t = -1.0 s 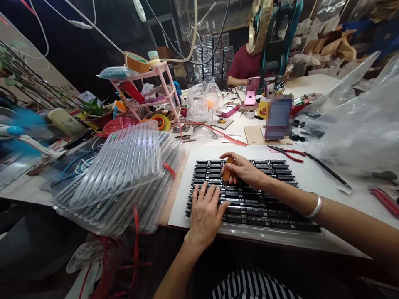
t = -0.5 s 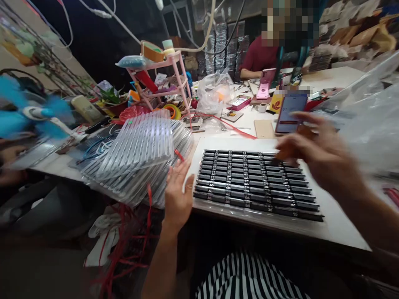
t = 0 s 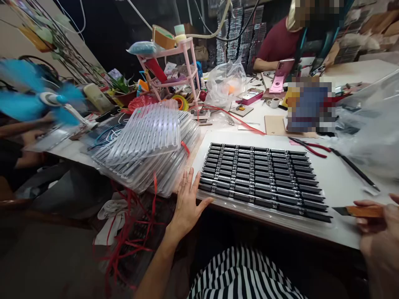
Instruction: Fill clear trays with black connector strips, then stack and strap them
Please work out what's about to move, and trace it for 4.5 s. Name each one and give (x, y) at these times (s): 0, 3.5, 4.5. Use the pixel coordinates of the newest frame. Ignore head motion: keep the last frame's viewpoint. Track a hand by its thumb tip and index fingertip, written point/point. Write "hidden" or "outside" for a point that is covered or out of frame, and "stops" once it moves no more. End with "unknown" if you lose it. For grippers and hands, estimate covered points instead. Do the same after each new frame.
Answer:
clear tray of black connector strips: (259, 179) (259, 179) (250, 175)
clear ribbed plastic tray lid: (148, 130) (260, 162) (256, 172)
left hand: (210, 196)/(200, 172) (186, 163)/(184, 155) (205, 164)/(202, 157)

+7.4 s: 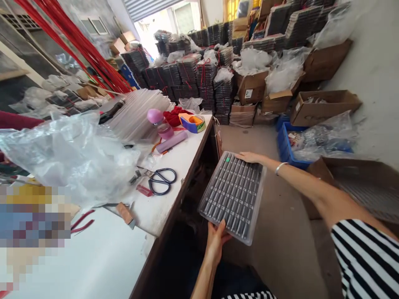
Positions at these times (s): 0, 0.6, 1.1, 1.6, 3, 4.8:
left hand: (223, 217)/(219, 215) (207, 200)/(206, 200) (192, 264)/(184, 257) unknown
right hand: (236, 158)/(236, 156) (246, 160)/(249, 159) unknown

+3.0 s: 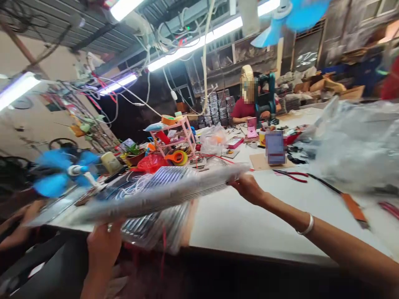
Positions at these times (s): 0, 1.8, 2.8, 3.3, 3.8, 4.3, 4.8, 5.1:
clear tray of black connector strips: (159, 198) (256, 211) (256, 212) (254, 212) stops
clear ribbed plastic tray lid: (159, 194) (259, 201) (297, 187) (326, 176) (341, 175) (360, 175) (342, 174) (332, 173)
left hand: (126, 208)/(129, 207) (200, 214)/(205, 206) (208, 215)/(206, 206) stops
right hand: (231, 181)/(227, 178) (302, 200)/(304, 186) unknown

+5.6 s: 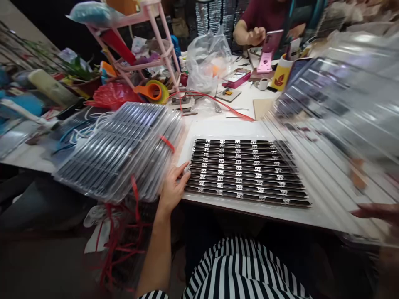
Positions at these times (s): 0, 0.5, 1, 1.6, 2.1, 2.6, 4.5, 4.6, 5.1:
clear tray of black connector strips: (244, 171) (245, 172) (245, 173) (255, 202) (273, 169) (242, 170) stops
clear ribbed plastic tray lid: (300, 159) (254, 166) (245, 171) (256, 199) (275, 171) hidden hidden hidden hidden
clear ribbed plastic tray lid: hidden hidden hidden hidden hidden (244, 168) hidden (115, 145) (115, 145)

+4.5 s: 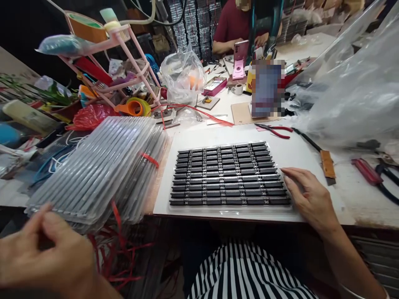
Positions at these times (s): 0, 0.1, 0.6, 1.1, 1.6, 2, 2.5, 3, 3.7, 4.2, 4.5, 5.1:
orange utility knife: (328, 166) (328, 166) (328, 166) (328, 166) (328, 166) (328, 166) (335, 155) (207, 153) (200, 157) (199, 154) (262, 149) (309, 163)
right hand: (287, 178)/(281, 170) (288, 179)/(281, 171) (288, 180)/(281, 171) (287, 180)/(282, 172) (287, 182)/(284, 171) (298, 176)/(295, 167) (328, 164)/(341, 166) (199, 157)/(204, 137) (197, 161)/(197, 142) (196, 160)/(197, 138) (256, 150)/(268, 122) (305, 167)/(301, 169)

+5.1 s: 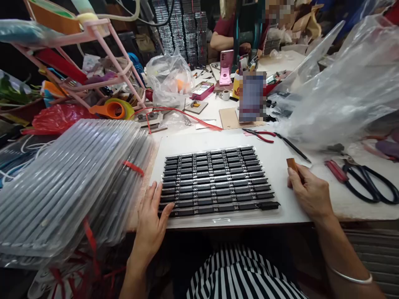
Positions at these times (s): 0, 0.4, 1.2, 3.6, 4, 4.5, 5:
orange utility knife: (292, 166) (304, 167) (305, 169) (290, 169) (284, 142) (179, 147) (173, 149)
clear tray of black connector strips: (215, 182) (215, 182) (221, 190) (227, 197) stops
left hand: (171, 202)/(162, 182) (174, 203)/(164, 182) (166, 204)/(162, 189) (172, 170)/(177, 164) (177, 177)/(179, 170) stops
right hand: (289, 170)/(285, 172) (293, 180)/(296, 164) (278, 198)/(278, 179) (288, 157)/(293, 168) (267, 141)/(280, 144) (172, 156)/(177, 134) (168, 157)/(173, 141)

